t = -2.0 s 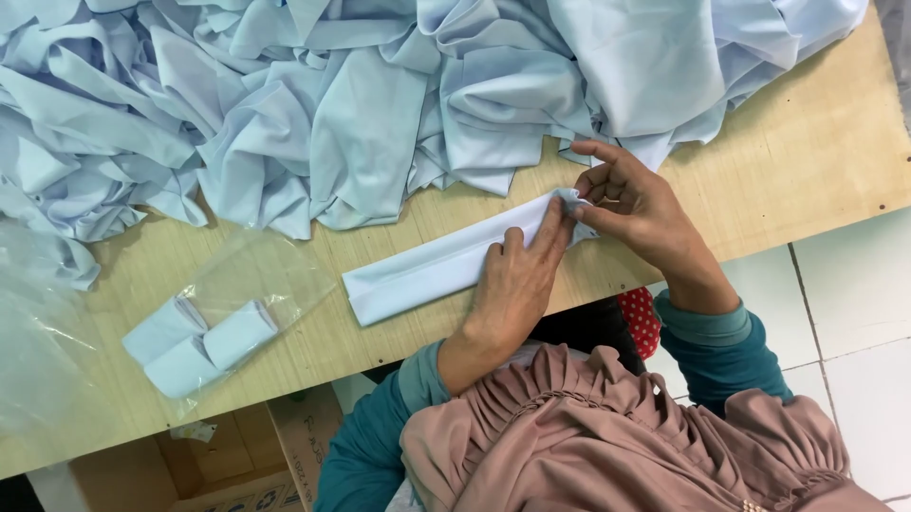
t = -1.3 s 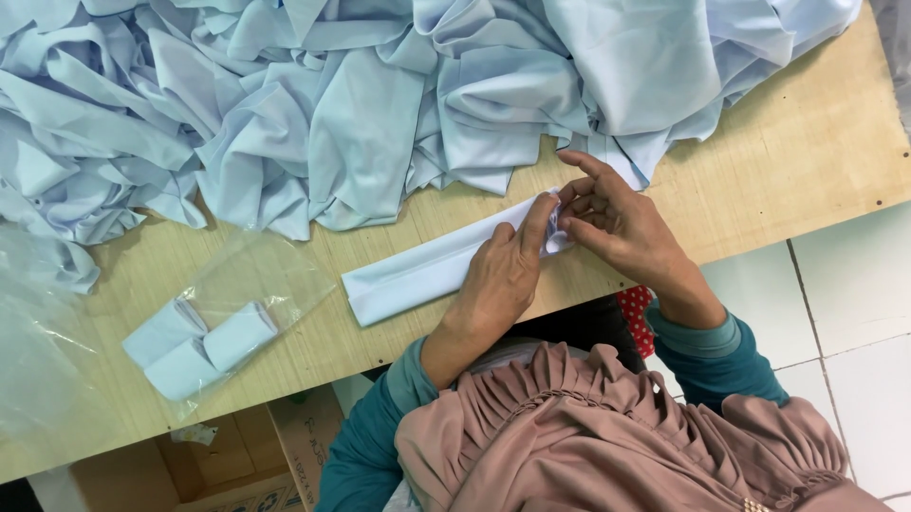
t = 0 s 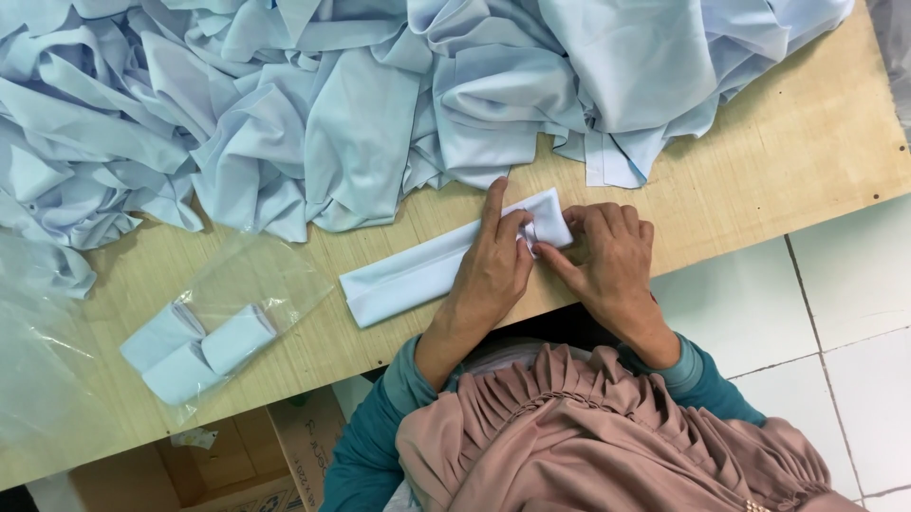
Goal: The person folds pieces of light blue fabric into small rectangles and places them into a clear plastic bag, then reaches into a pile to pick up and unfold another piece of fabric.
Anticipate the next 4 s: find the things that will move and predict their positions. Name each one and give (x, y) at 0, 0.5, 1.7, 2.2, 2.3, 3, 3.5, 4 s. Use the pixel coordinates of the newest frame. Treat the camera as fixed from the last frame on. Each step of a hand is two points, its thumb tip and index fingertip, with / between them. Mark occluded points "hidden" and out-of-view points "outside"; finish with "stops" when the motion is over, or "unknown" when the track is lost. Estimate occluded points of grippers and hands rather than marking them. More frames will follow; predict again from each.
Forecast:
light blue fabric strip: (455, 260) (448, 265) (440, 261) (441, 260) (440, 261) (436, 264) (438, 265) (428, 271)
left hand: (522, 241)/(528, 216) (515, 216)/(512, 209) (508, 209)/(513, 192) (506, 221)/(506, 198) (498, 230)/(504, 211) (502, 252)/(498, 229) (492, 254)/(488, 219) (466, 247)/(474, 212)
right hand: (537, 247)/(569, 218) (538, 249)/(541, 227) (540, 254)/(515, 240) (519, 254)/(515, 240) (520, 254)/(515, 238) (516, 250)/(529, 217) (505, 262)/(533, 233) (503, 276)/(492, 249)

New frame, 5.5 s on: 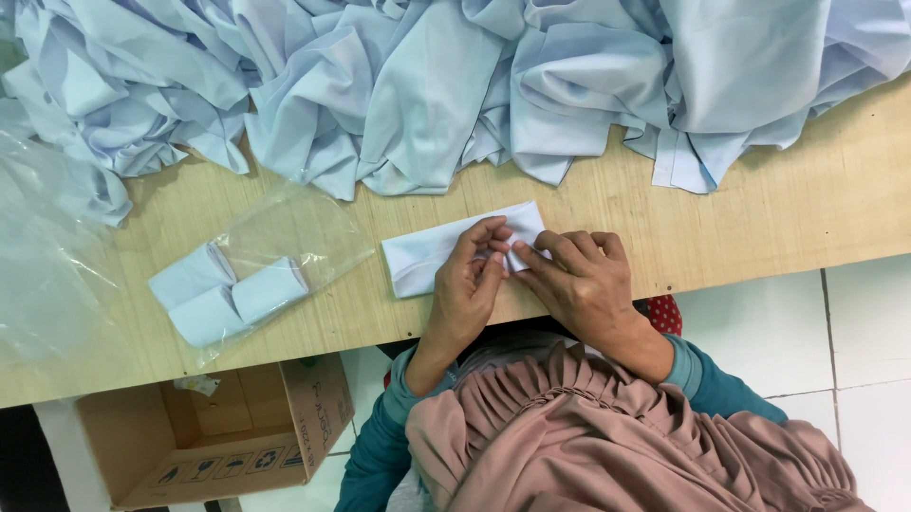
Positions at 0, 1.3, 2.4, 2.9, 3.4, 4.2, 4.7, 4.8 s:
light blue fabric strip: (465, 250) (464, 251) (453, 253) (454, 253) (446, 256) (422, 266) (443, 260) (440, 262)
left hand: (498, 254)/(500, 217) (499, 254)/(494, 210) (463, 238)/(461, 201) (473, 240)/(462, 203) (485, 271)/(490, 245) (467, 289)/(464, 277) (436, 292)/(437, 277) (405, 283)/(385, 268)
right hand: (521, 265)/(518, 247) (513, 266)/(547, 236) (507, 265)/(493, 247) (500, 268)/(490, 257) (503, 267)/(499, 267) (478, 249)/(450, 259) (498, 277)/(477, 275) (495, 276)/(468, 277)

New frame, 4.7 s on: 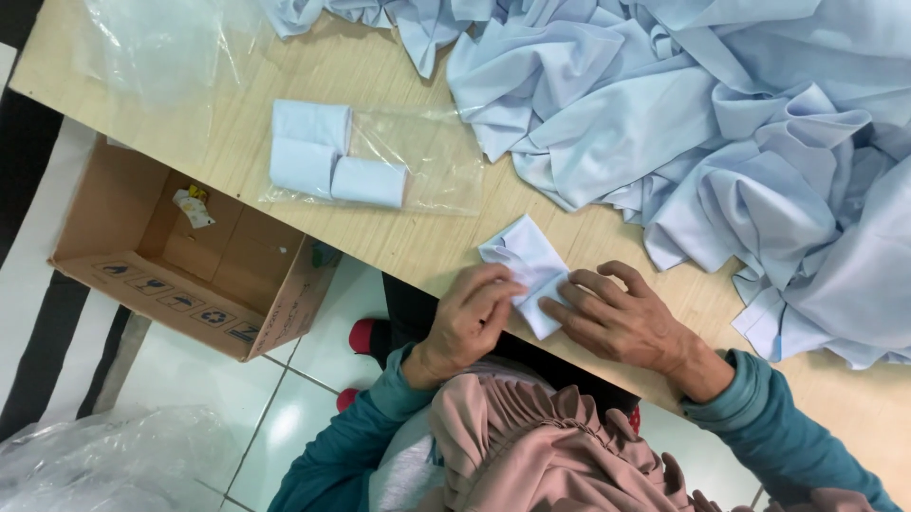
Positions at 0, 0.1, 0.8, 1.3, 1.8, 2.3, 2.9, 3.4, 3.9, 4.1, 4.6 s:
light blue fabric strip: (532, 274) (530, 274) (526, 276) (527, 276) (528, 279) (525, 274) (522, 271) (523, 272) (516, 276) stops
left hand: (509, 295)/(523, 285) (492, 270)/(490, 247) (506, 243)/(501, 232) (509, 247)/(508, 242) (527, 278)/(511, 264) (525, 285)/(514, 266) (524, 275)/(515, 268) (517, 275)/(519, 256) (511, 287)/(509, 244) (503, 283)/(510, 251) (501, 268)/(508, 250)
right hand: (562, 318)/(548, 305) (559, 316)/(541, 301) (553, 317)/(535, 304) (551, 316)/(533, 301) (551, 318)/(534, 303) (543, 312)/(533, 292) (532, 278)/(525, 274) (538, 267)/(533, 253) (527, 308)/(523, 282) (521, 301)/(520, 276) (515, 271)/(517, 259)

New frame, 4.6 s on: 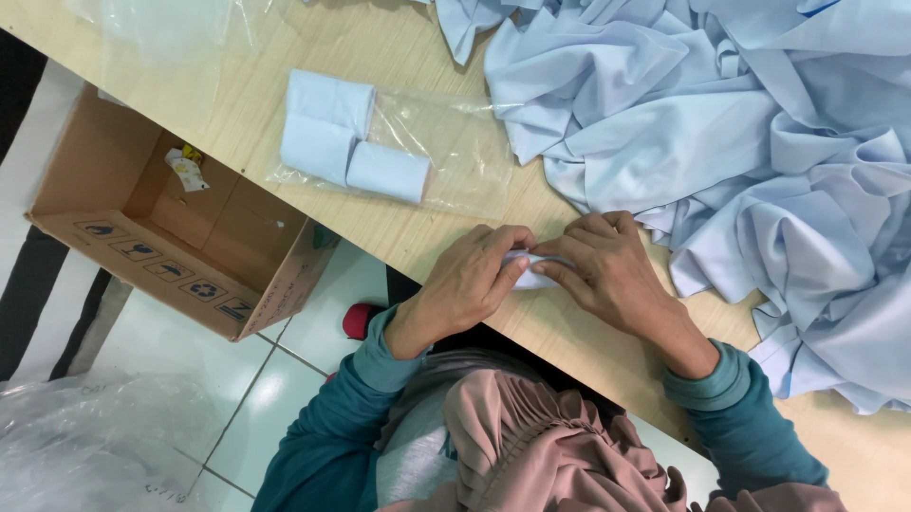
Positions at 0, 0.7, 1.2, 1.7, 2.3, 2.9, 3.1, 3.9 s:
light blue fabric strip: (531, 270) (537, 275) (547, 275) (566, 243) (575, 255) (585, 288) (582, 279) (583, 288)
left hand: (524, 262)/(531, 243) (543, 297)/(534, 245) (545, 293)/(548, 247) (559, 266)/(512, 193) (589, 256)/(589, 229) (608, 279)/(620, 279) (611, 266)/(626, 271) (625, 282)/(619, 295)
right hand: (537, 265)/(539, 252) (540, 263)/(543, 247) (546, 277)/(552, 254) (575, 248)/(575, 237) (601, 249)/(599, 224) (604, 273)/(589, 253) (607, 257)/(598, 218) (604, 257)/(591, 236)

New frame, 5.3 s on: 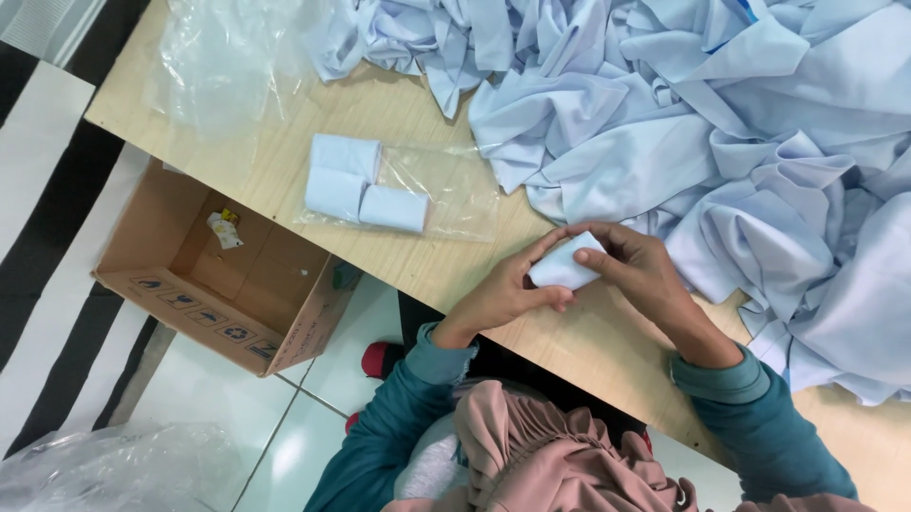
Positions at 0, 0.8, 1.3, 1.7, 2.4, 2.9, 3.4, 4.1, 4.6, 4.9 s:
light blue fabric strip: (567, 263) (580, 195) (552, 186) (521, 180) (492, 180) (467, 179) (465, 180) (456, 168) (456, 168) (457, 160)
clear plastic bag of folded fabric: (400, 189) (423, 180) (425, 177) (423, 180) (432, 183) (424, 185) (432, 189) (440, 187) (455, 186) (459, 177)
left hand: (573, 297)/(574, 219) (506, 190)/(494, 184) (499, 184)/(494, 182) (506, 183)/(502, 182) (529, 191)/(526, 186) (534, 195)/(528, 190) (457, 166)/(451, 147) (487, 199)/(475, 151) (484, 176)/(488, 138) (486, 180)/(483, 149)
right hand: (577, 253)/(576, 234) (600, 192)/(599, 185) (569, 182)/(571, 178) (536, 181)/(548, 176) (535, 192)/(533, 195) (522, 198)/(512, 203) (512, 200)/(495, 196) (505, 207)/(484, 181) (543, 184)/(526, 169) (574, 124)/(545, 137)

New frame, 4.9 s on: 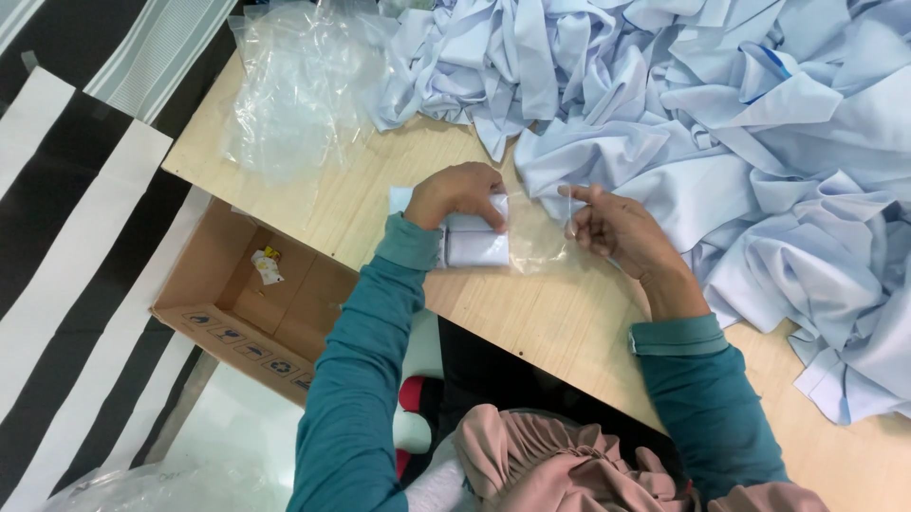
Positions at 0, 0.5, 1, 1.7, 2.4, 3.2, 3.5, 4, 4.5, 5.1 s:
light blue fabric strip: (478, 213) (480, 192) (516, 243) (501, 250) (509, 321) (510, 331) (512, 329) (510, 333) (483, 342) hidden
clear plastic bag of folded fabric: (481, 230) (496, 200) (539, 237) (533, 274) (528, 315) (528, 301) (530, 299) (530, 303) (505, 314) (368, 335)
left hand: (506, 231)/(502, 200) (512, 192)/(497, 159) (554, 250)/(542, 213) (507, 285)/(516, 281) (513, 392)/(519, 386) (492, 337)/(493, 336) (489, 322)/(487, 318) (492, 319)/(492, 319) (449, 325)/(460, 310) (347, 355)/(365, 320)
right hand: (592, 183)/(563, 193) (630, 191)/(604, 151) (580, 219)/(575, 208) (571, 286)/(559, 267) (575, 377)/(549, 361) (581, 327)/(579, 349) (579, 323)/(575, 309) (531, 356)/(511, 339) (513, 356)/(494, 334) (362, 326)/(360, 304)

